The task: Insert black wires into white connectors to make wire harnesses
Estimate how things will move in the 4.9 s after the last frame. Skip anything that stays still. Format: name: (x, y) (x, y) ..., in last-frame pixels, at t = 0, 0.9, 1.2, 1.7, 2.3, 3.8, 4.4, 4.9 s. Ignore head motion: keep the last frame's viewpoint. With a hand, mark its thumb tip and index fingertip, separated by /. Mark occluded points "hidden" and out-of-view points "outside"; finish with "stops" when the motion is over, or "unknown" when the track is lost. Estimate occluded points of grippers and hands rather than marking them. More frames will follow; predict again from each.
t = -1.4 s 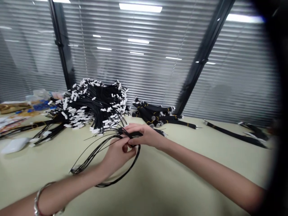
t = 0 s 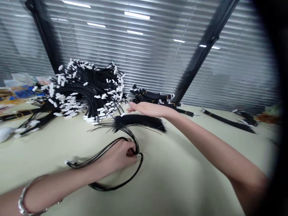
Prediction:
single black wire: hidden (146, 124) (143, 132) (142, 132) (144, 132) (153, 140) stops

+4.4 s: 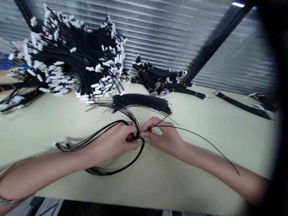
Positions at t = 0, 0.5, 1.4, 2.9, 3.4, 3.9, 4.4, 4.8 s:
right hand: (141, 132)/(143, 133) (141, 134)/(142, 133) (144, 135)/(142, 133) (143, 134)/(141, 136) (140, 138)/(139, 140) (144, 136)/(143, 139) (145, 136)/(141, 139) (143, 137)/(139, 141)

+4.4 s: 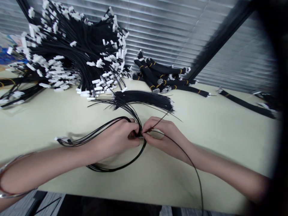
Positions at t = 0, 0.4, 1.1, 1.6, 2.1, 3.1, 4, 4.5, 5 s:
single black wire: (158, 122) (162, 125) (178, 116) (178, 125) (179, 129) (93, 99) (117, 169) (123, 172) (123, 172)
single black wire: hidden hidden hidden hidden hidden hidden (169, 102) (148, 112) (149, 113)
right hand: (147, 133)/(143, 136) (145, 134)/(141, 138) (148, 128)/(149, 130) (145, 132)/(146, 134) (145, 133)/(146, 136) (143, 87)/(136, 89) (172, 109)/(163, 102) (146, 129)/(148, 127) (145, 131)/(150, 131)

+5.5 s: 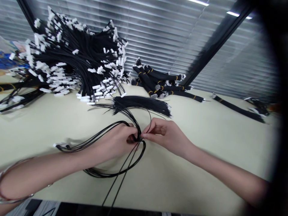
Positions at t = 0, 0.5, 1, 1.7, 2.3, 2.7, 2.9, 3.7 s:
black wire harness with white connectors: (136, 138) (136, 138) (136, 138) (136, 138) (133, 137) (124, 123) (120, 119) (126, 123)
single black wire: (124, 177) (124, 177) (123, 177) (119, 176) (114, 174) hidden hidden hidden
single black wire: (150, 117) (151, 118) (152, 119) (150, 118) (144, 116) hidden hidden hidden
left hand: (135, 143)/(136, 145) (135, 143)/(134, 145) (135, 143)/(133, 145) (137, 142)/(135, 146) (136, 143)/(134, 145) (134, 126)/(130, 130) (134, 122)/(136, 121) (140, 120)/(142, 109)
right hand: (143, 136)/(149, 135) (143, 136)/(149, 137) (142, 136)/(148, 138) (145, 139)/(143, 140) (146, 139)/(142, 142) (151, 125)/(146, 124) (147, 130)/(144, 123) (160, 124)/(159, 127)

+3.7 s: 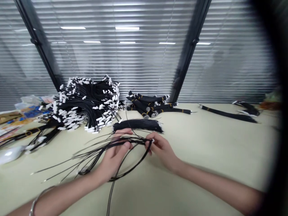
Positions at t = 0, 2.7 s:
black wire harness with white connectors: (128, 145) (232, 133)

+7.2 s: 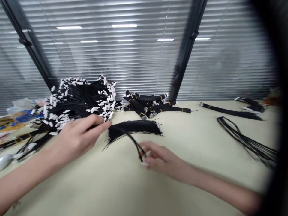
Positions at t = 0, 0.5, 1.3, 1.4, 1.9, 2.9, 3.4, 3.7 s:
black wire harness with wide white connectors: (115, 127) (103, 137) (108, 140) (109, 142) (99, 162) (92, 148) (103, 148) (134, 141)
right hand: (146, 158)/(141, 147) (137, 171)/(136, 174) (136, 161)/(136, 163) (137, 159)/(137, 161) (135, 167)/(135, 167) (135, 165)/(132, 170) (136, 164)/(138, 168) (144, 142)/(144, 147)

